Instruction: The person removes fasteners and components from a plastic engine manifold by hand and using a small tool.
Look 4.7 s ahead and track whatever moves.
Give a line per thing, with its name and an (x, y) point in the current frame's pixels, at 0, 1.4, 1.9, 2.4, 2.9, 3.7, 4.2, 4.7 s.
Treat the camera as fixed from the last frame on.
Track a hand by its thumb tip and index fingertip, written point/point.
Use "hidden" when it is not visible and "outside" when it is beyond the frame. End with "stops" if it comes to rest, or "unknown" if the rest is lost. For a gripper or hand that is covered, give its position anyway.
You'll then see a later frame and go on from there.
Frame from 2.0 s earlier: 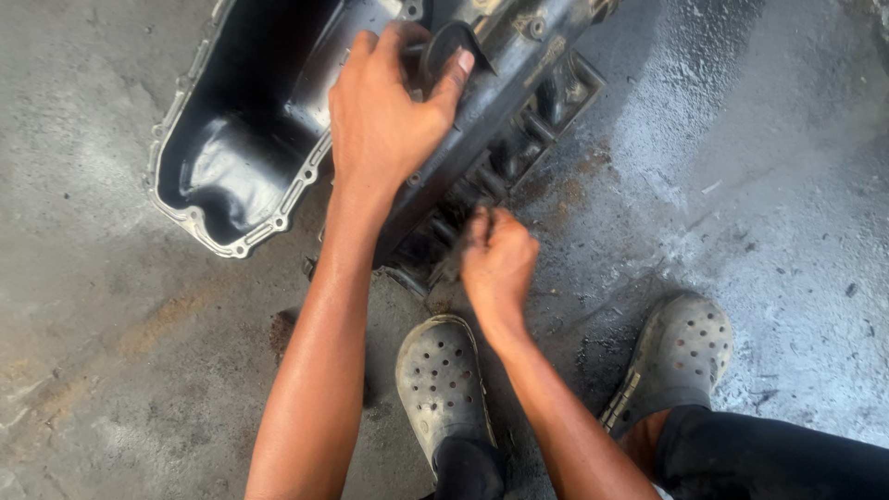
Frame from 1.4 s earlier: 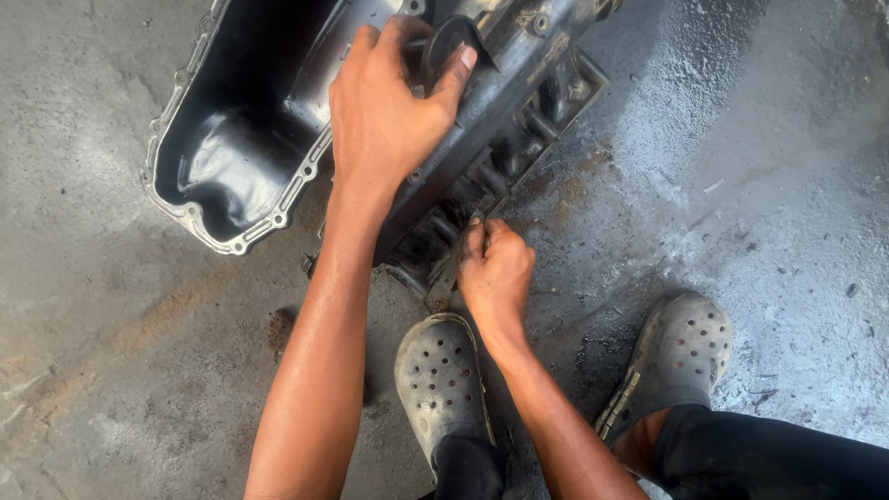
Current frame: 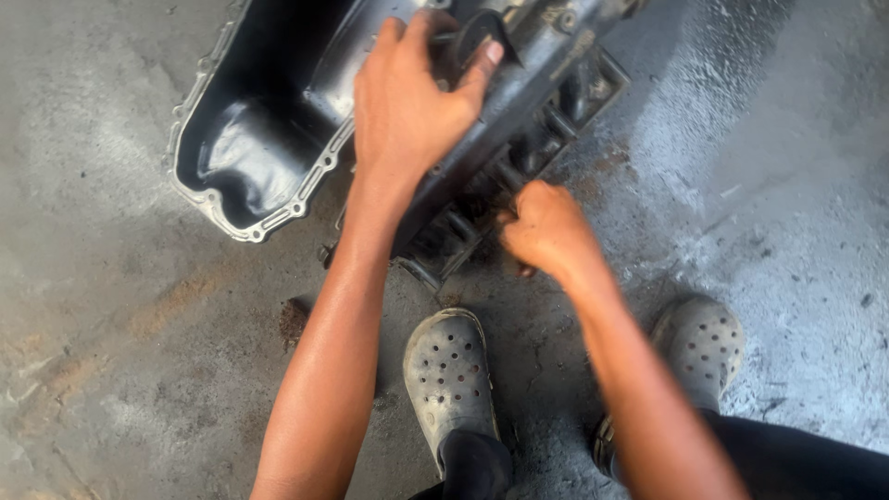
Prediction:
black plastic intake manifold: (511, 111) (555, 180) (608, 219) (622, 193) (628, 225) (615, 91) (591, 88) (598, 70)
small thin metal scraper blade: (503, 215) hidden hidden hidden hidden hidden (690, 193) (639, 154)
left hand: (493, 58)/(446, 26) (551, 268)/(596, 194) (500, 319)/(490, 187) (462, 299)/(496, 210) (494, 319)/(520, 220) (502, 134)/(439, 126) (544, 163)/(467, 144) (554, 176)/(473, 126)
right hand: (508, 229)/(508, 237) (858, 102)/(869, 105) (786, 246)/(749, 181) (805, 239)/(798, 137) (825, 273)/(800, 205) (837, 126)/(825, 111) (701, 197)/(685, 192) (695, 140)/(661, 140)

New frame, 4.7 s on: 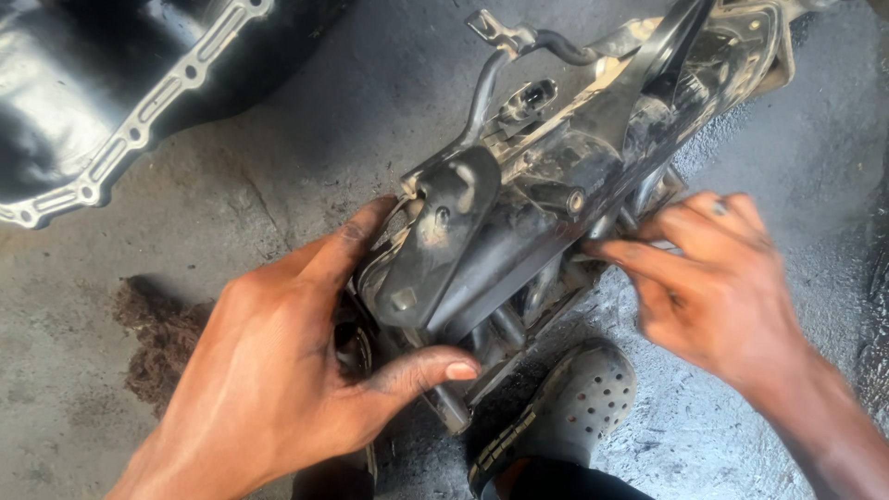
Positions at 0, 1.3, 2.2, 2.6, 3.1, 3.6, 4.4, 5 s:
black plastic intake manifold: (569, 201) (552, 209) (550, 210) (552, 208) (547, 206) (531, 202) (520, 171) (525, 169)
small thin metal scraper blade: (583, 256) (601, 282) hidden hidden hidden (571, 296) hidden hidden
left hand: (471, 377)/(372, 208) (489, 384)/(392, 202) (494, 370)/(401, 183) (493, 370)/(403, 186) (492, 365)/(394, 190) (492, 370)/(394, 191) (463, 373)/(413, 197) (452, 362)/(418, 194)
right hand: (649, 263)/(612, 250) (650, 283)/(620, 263) (626, 251)/(602, 255) (627, 252)/(596, 257) (615, 255)/(595, 253) (603, 280)/(587, 269) (587, 299)/(618, 296) (591, 298)/(610, 290)

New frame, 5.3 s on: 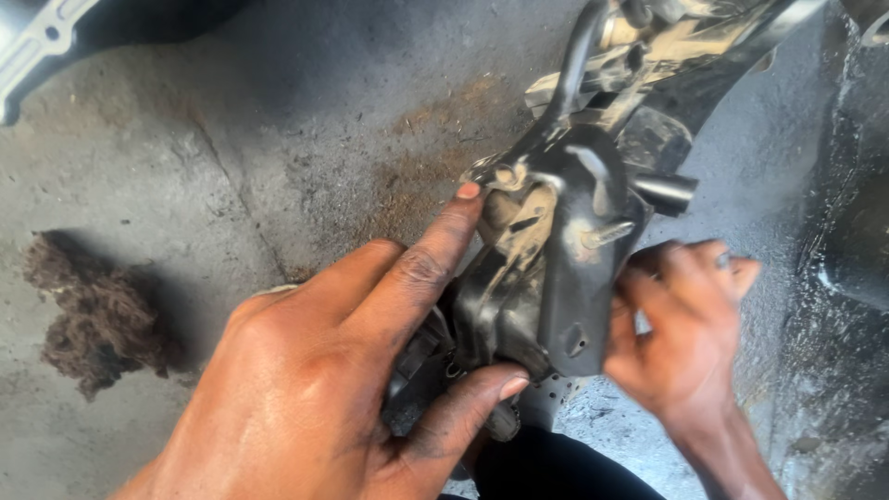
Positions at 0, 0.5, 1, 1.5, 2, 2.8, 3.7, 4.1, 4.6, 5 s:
black plastic intake manifold: (604, 174) (594, 207) (406, 194) (486, 222) (520, 264) (545, 222) (612, 183) (687, 178) (694, 147) (660, 133)
left hand: (489, 394)/(447, 204) (459, 396)/(429, 220) (174, 231)/(183, 205) (131, 258)/(112, 217) (199, 282)/(161, 242) (282, 295)/(208, 255) (583, 439)/(438, 371) (753, 454)/(566, 411) (615, 369)/(518, 326) (545, 308)/(426, 283)
right hand: (616, 291)/(613, 276) (631, 266)/(630, 255) (664, 225)/(670, 219) (653, 227)/(660, 225) (660, 236)/(669, 230) (588, 254)/(591, 259) (592, 251)/(602, 237) (591, 237)/(598, 231) (602, 227)/(613, 224) (634, 220)/(632, 203)

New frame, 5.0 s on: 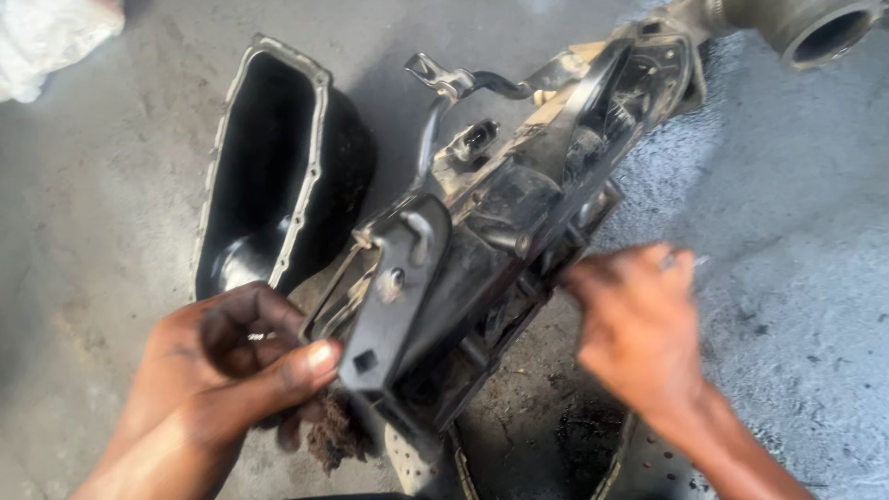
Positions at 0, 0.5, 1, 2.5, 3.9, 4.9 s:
black plastic intake manifold: (507, 222) (469, 221) (458, 227) (444, 233) (440, 226) (438, 218)
small thin metal scraper blade: hidden (551, 259) (536, 258) (580, 233) hidden hidden
left hand: (323, 350)/(294, 344) (294, 313)/(260, 308) (351, 305)/(298, 295) (341, 315)/(293, 298) (334, 308)/(289, 297) (324, 300)/(283, 298)
right hand: (603, 284)/(574, 271) (565, 267)/(564, 257) (557, 254)/(547, 241) (593, 233)/(598, 185) (514, 251)/(528, 253) (547, 225)/(539, 240)

